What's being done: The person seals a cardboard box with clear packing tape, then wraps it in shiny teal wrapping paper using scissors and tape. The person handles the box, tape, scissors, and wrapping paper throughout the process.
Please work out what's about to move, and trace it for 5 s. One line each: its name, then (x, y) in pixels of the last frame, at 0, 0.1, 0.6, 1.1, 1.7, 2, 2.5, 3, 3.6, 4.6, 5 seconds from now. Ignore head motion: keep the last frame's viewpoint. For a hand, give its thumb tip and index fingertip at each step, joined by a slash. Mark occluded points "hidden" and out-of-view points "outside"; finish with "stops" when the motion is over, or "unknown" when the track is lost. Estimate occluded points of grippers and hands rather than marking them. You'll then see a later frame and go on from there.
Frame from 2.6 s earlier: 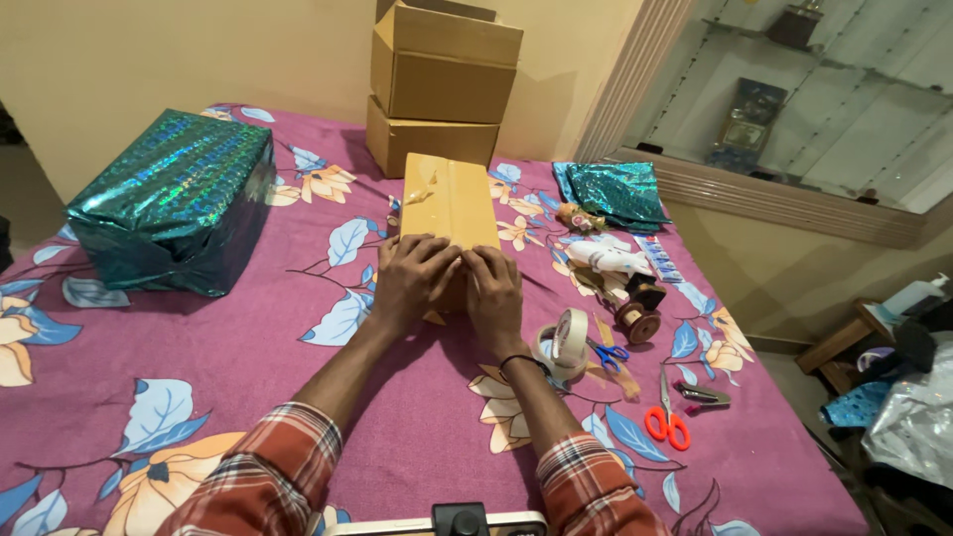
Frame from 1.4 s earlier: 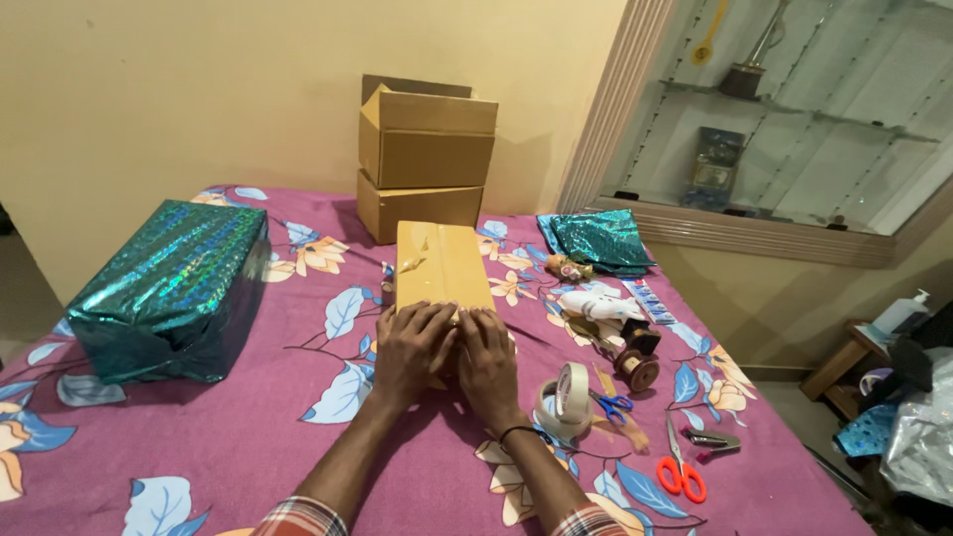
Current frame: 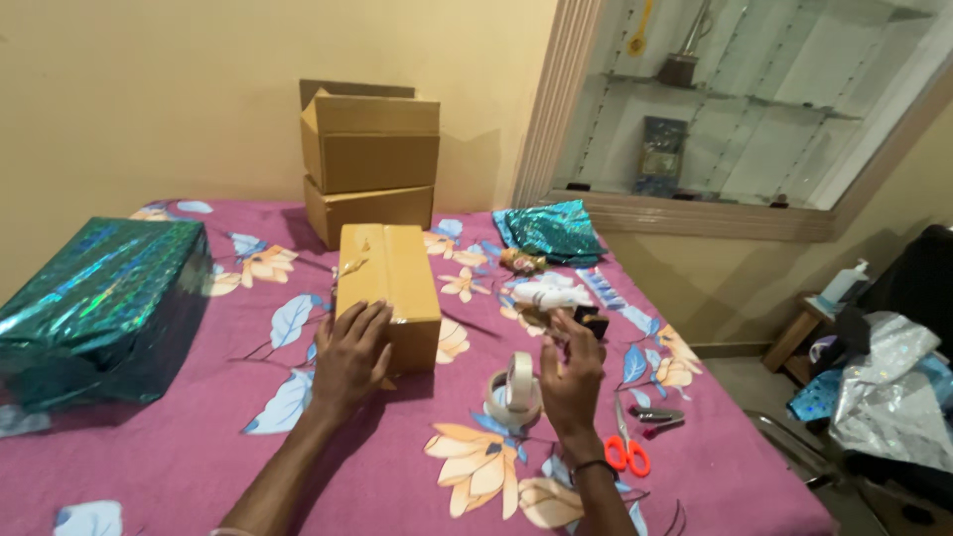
left hand: (389, 347)/(387, 308) (389, 347)/(386, 308) (457, 351)/(458, 324) (541, 376)/(504, 326) (530, 383)/(524, 348) (517, 361)/(520, 347) (511, 352)/(509, 350) (509, 349)/(510, 347) (515, 347)/(512, 346) (519, 329)/(512, 330) (518, 331)/(513, 330)
right hand: (548, 342)/(557, 316) (564, 345)/(577, 320) (590, 345)/(602, 331) (572, 353)/(575, 342) (544, 362)/(542, 349) (541, 362)/(537, 350) (512, 374)/(516, 363) (517, 372)/(525, 354) (519, 373)/(530, 349) (513, 380)/(522, 357) (579, 374)/(583, 366)

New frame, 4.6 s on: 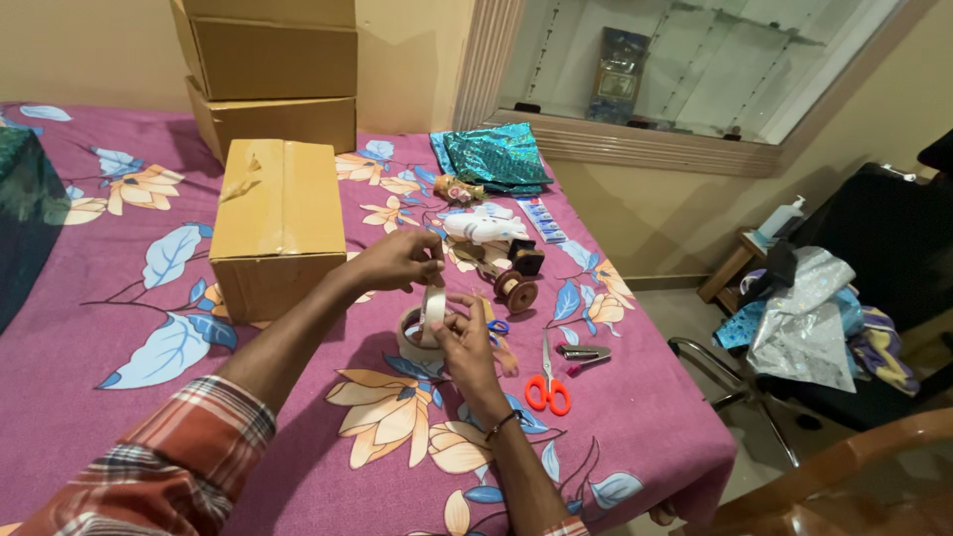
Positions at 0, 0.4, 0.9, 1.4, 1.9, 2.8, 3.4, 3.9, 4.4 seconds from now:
blue-handled scissors: (496, 328) (496, 328) (480, 327) (498, 301) (494, 314) (474, 297) (474, 288) stops
right hand: (432, 321)/(445, 295) (508, 314)/(513, 305) (492, 335)/(495, 314) (509, 310)/(509, 294) (489, 319)/(490, 306) (488, 309)/(477, 288) (492, 293)/(470, 277) stops

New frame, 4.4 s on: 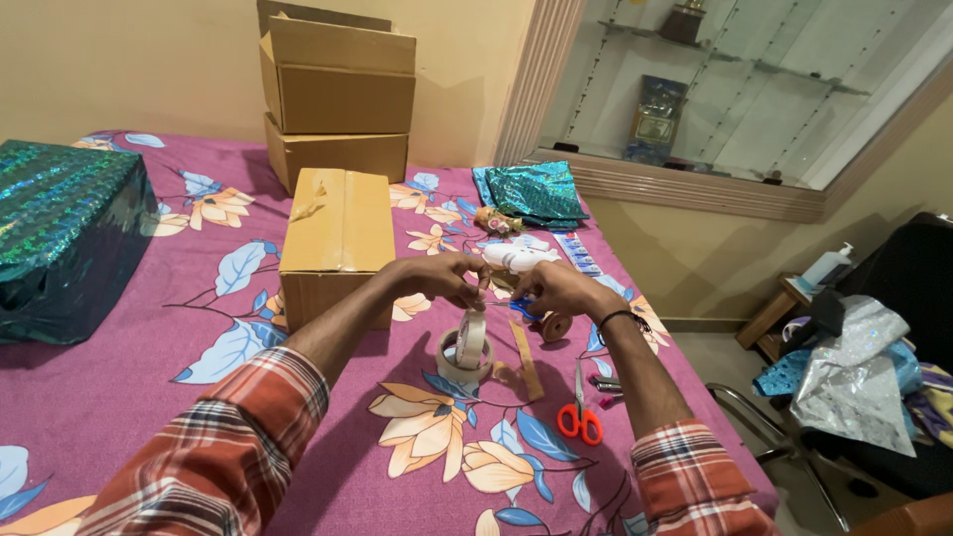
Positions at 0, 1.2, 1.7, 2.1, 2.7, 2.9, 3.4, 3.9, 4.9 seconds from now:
blue-handled scissors: (518, 307) (520, 350) stops
left hand: (483, 297)/(478, 292) (473, 277)/(471, 276) (401, 235)/(438, 242) (362, 256)/(390, 245) (332, 273)/(355, 242) (291, 264)/(321, 236) (302, 258)/(283, 251) (244, 253)/(253, 238) (262, 277)/(254, 263)
right hand: (531, 314)/(516, 301) (528, 354)/(527, 347) (503, 308)/(500, 298) (375, 269)/(377, 251) (359, 277)/(354, 275) (387, 262)/(383, 265) (401, 265)/(399, 268) (350, 288)/(349, 293) (428, 266)/(424, 270)

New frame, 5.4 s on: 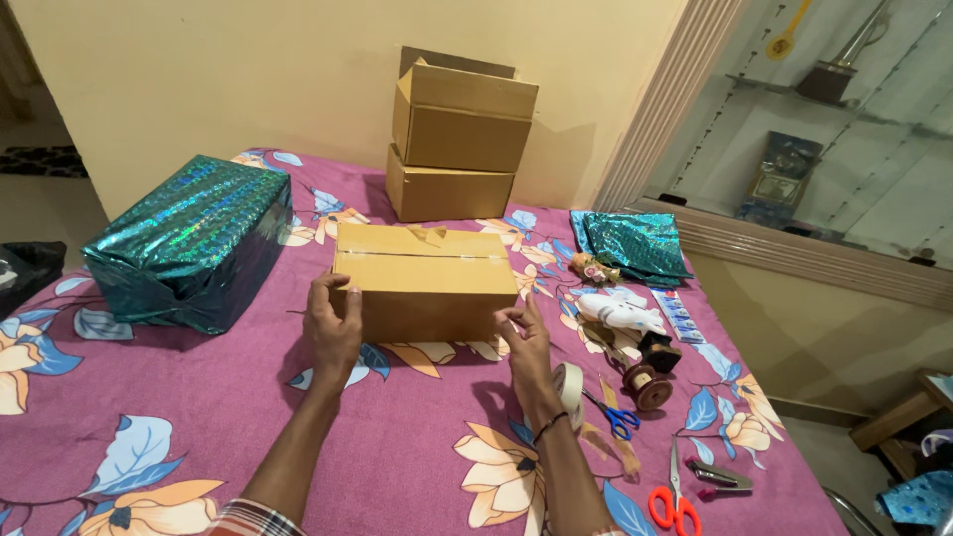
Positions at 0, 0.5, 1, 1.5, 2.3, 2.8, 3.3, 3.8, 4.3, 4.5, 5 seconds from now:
small taped cardboard box: (423, 281) (419, 284) (427, 291) (433, 283) (449, 279) (451, 273) stops
left hand: (355, 291)/(344, 281) (341, 273)/(325, 261) (359, 260)/(334, 244) (437, 291)/(382, 255) (435, 283)/(433, 259) (469, 317)/(469, 296) (463, 323)/(461, 289) (463, 326)/(460, 289) (463, 328)/(462, 293) stops
right hand: (497, 314)/(496, 319) (491, 325)/(493, 326) (530, 315)/(526, 315) (534, 317)/(534, 317) (522, 313)/(525, 316) (523, 307)/(525, 311) (491, 305)/(492, 301) (480, 313)/(483, 307) stops

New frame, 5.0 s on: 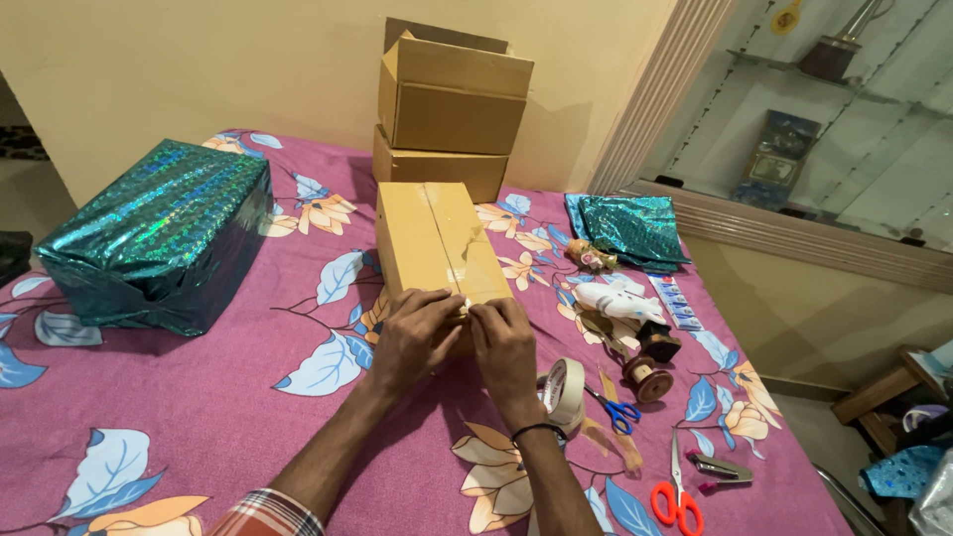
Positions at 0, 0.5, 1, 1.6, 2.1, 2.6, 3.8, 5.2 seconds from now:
left hand: (459, 328)/(459, 299) (458, 330)/(458, 294) (458, 328)/(461, 296) (459, 327)/(458, 295) (456, 323)/(458, 301) (456, 324)/(453, 294) (473, 309)/(455, 302) (460, 316)/(447, 307)
right hand: (470, 316)/(474, 307) (469, 315)/(474, 308) (467, 319)/(471, 307) (463, 326)/(469, 305) (477, 342)/(468, 321) (474, 338)/(474, 296) (497, 333)/(485, 296) (489, 338)/(485, 292)

